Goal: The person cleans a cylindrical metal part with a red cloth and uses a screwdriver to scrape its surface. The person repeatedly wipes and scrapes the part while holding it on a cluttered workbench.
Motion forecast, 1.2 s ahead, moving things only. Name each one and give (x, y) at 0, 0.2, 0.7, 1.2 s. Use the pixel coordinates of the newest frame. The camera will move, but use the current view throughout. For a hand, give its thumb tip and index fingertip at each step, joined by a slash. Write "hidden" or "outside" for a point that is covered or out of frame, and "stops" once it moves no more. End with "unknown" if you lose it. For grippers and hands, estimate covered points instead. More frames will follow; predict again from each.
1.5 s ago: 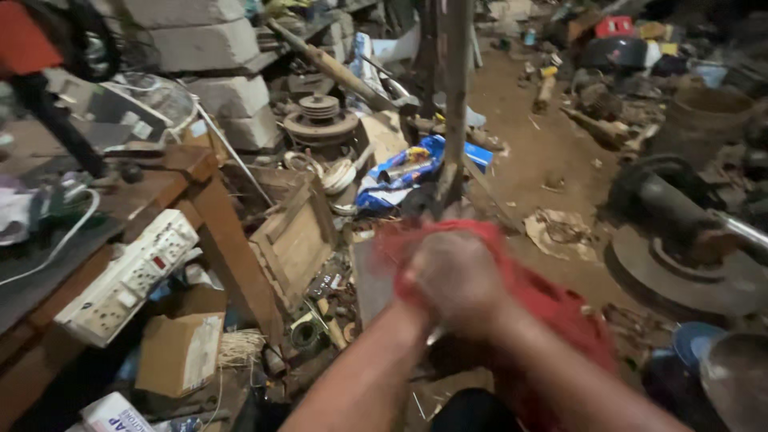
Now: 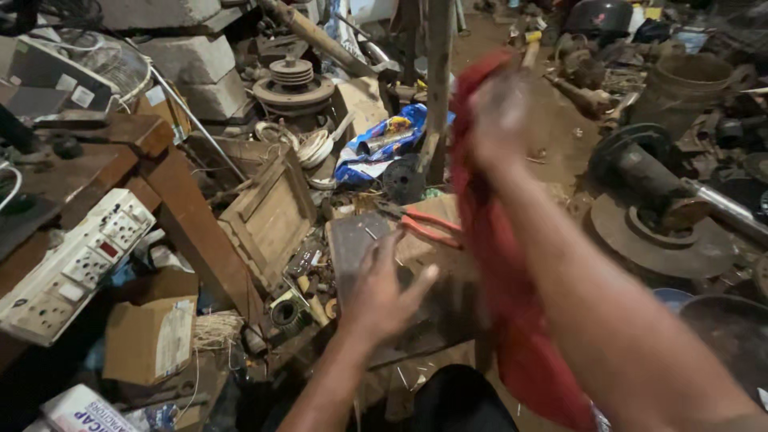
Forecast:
red cloth: (504, 252) (444, 260) (473, 261) (492, 300)
left hand: (437, 272)/(396, 227) (428, 330)/(387, 249) (428, 335)/(375, 255) (423, 308)/(378, 257)
right hand: (491, 104)/(496, 93) (447, 275)/(461, 230) (510, 265)/(512, 258) (408, 278)/(418, 258)

